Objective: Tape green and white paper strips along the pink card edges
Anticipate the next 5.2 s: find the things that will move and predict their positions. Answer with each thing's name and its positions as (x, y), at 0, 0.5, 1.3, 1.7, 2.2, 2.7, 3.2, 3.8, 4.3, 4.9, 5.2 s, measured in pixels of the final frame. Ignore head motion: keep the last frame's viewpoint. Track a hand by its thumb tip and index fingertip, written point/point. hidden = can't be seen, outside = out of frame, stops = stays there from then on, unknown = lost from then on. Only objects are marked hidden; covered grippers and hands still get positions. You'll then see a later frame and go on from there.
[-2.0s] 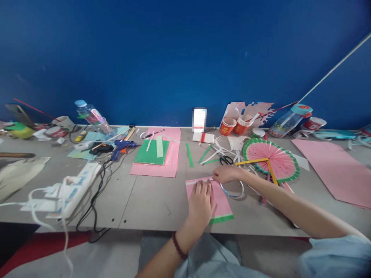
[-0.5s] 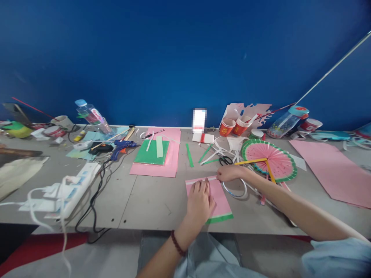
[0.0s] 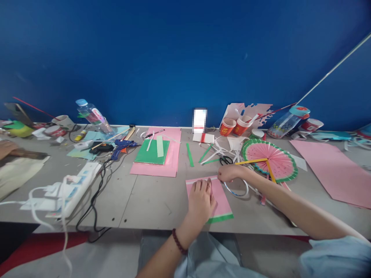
pink card with green edge: (210, 199) (209, 199) (209, 200) (209, 201) (198, 194) (199, 200) (207, 194) (212, 193) (212, 186) stops
thin white tape roll: (237, 186) (239, 185) (237, 183) (236, 182) (232, 175) (223, 169) (216, 158) hidden hidden hidden (217, 164)
black-handled scissors: (224, 159) (224, 159) (224, 159) (224, 159) (224, 159) (224, 159) (224, 159) (230, 158) (238, 176) (242, 176) (239, 180)
long white tape backing strip: (201, 179) (202, 179) (203, 179) hidden hidden hidden hidden hidden (201, 167) (200, 166) hidden
left hand: (211, 195)/(211, 179) (215, 194)/(214, 180) (215, 188)/(217, 180) (220, 181)/(217, 181) (214, 175)/(205, 178) (210, 177)/(203, 182) (211, 170)/(204, 176) (215, 170)/(207, 177) (213, 166)/(207, 174) (211, 166)/(212, 171) (208, 162)/(210, 171)

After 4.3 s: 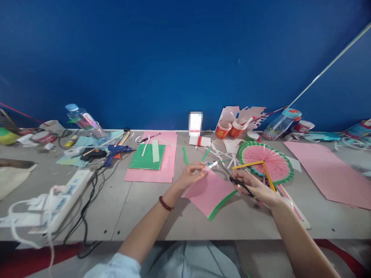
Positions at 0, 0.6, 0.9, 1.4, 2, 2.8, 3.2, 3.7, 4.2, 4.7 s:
left hand: (209, 171)/(203, 179) (208, 171)/(209, 177) (205, 167)/(207, 176) (205, 169)/(210, 173) (208, 173)/(209, 179) (210, 172)/(213, 180) (210, 171)/(214, 179) stops
right hand: (235, 185)/(235, 185) (247, 186)/(242, 189) (245, 192)/(241, 193) (241, 187)/(238, 191) (239, 188)/(240, 191) (232, 190)/(235, 190) (229, 191)/(234, 190) stops

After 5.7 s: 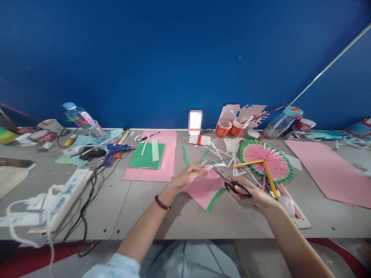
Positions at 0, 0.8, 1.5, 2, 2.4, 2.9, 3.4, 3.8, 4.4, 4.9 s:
pink card with green edge: (206, 187) (207, 189) (205, 193) (208, 194) (192, 179) (193, 179) (195, 183) (198, 185) (202, 172) (198, 171)
black-handled scissors: (230, 183) (246, 170) (222, 173) (219, 172) (215, 148) (216, 149) (218, 153) stops
long white tape backing strip: hidden hidden hidden hidden hidden (178, 176) (180, 180) (183, 176) (191, 158) (194, 159)
left hand: (208, 170)/(211, 177) (206, 169)/(210, 176) (203, 178)/(211, 182) (210, 176)/(211, 185) (189, 158)/(189, 163) (185, 161)/(186, 164) (187, 164)/(188, 167) (193, 166)/(187, 177) (189, 167)/(186, 175) (189, 164)/(186, 172)
right hand: (234, 186)/(231, 191) (249, 177)/(242, 176) (218, 177)/(223, 169) (214, 173)/(220, 166) (214, 152)/(220, 145) (216, 152)/(219, 152) (219, 155)/(219, 154) (191, 161)/(194, 165) (202, 148)/(205, 152) (200, 155)/(196, 147)

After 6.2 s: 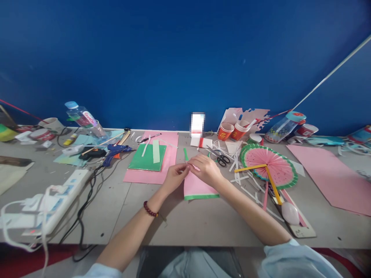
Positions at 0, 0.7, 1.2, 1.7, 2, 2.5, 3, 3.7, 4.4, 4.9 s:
pink card with green edge: (201, 182) (200, 183) (201, 182) (205, 175) (206, 196) (210, 199) stops
long white tape backing strip: hidden hidden (200, 162) (241, 136) (247, 129) (230, 145) (230, 146) hidden hidden hidden
short pale green-white paper strip: hidden hidden hidden hidden hidden hidden hidden hidden (196, 164) (196, 180)
left hand: (191, 167)/(194, 167) (191, 169)/(195, 168) (193, 169)/(194, 170) (192, 170)/(192, 174) (196, 181)/(194, 167) (192, 176)/(192, 168) (179, 148)/(178, 148) (182, 149)/(182, 151) (188, 168)/(190, 166) (193, 203)/(199, 194)
right hand: (190, 165)/(188, 166) (191, 165)/(188, 167) (196, 159)/(194, 161) (253, 128)/(253, 129) (257, 128)/(257, 127) (230, 140)/(227, 137) (229, 140)/(230, 143) (216, 144)/(215, 143) (200, 164)/(202, 166) (199, 181)/(201, 183)

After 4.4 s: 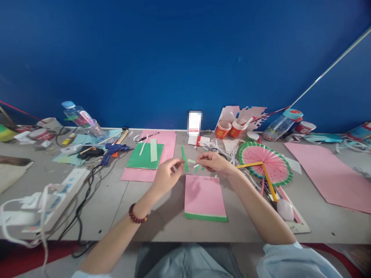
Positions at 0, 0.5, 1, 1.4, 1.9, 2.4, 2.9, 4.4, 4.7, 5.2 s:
short pale green-white paper strip: (192, 162) (193, 178) (191, 177) (192, 173) (190, 178) stops
left hand: (184, 166)/(186, 164) (190, 200)/(196, 192) (196, 210)/(195, 194) (195, 209)/(197, 192) (195, 209)/(197, 192) (195, 209)/(195, 194) (194, 209)/(194, 192) (194, 209)/(194, 194) (195, 207)/(194, 193) (194, 200)/(194, 183)
right hand: (195, 162)/(198, 164) (195, 179)/(197, 181) (193, 177)/(196, 180) (195, 173)/(197, 175) (195, 177)/(196, 179) stops

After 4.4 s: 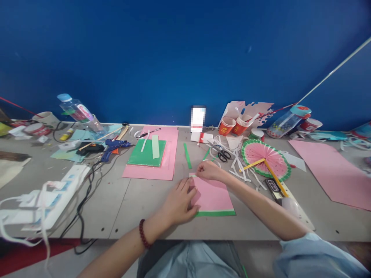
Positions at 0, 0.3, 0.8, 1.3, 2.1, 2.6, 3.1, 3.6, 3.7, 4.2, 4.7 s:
left hand: (197, 207)/(198, 191) (198, 205)/(197, 191) (197, 198)/(198, 181) (197, 198)/(198, 180) (196, 198)/(198, 180) (196, 198)/(198, 180) (196, 198)/(197, 180) (197, 198)/(198, 180) (197, 198)/(197, 181) (196, 198)/(198, 179) (200, 196)/(199, 178)
right hand: (199, 174)/(199, 177) (198, 174)/(199, 177) (199, 175)/(199, 178) (199, 175)/(200, 177) (198, 176)/(204, 176) (200, 176)/(208, 175) stops

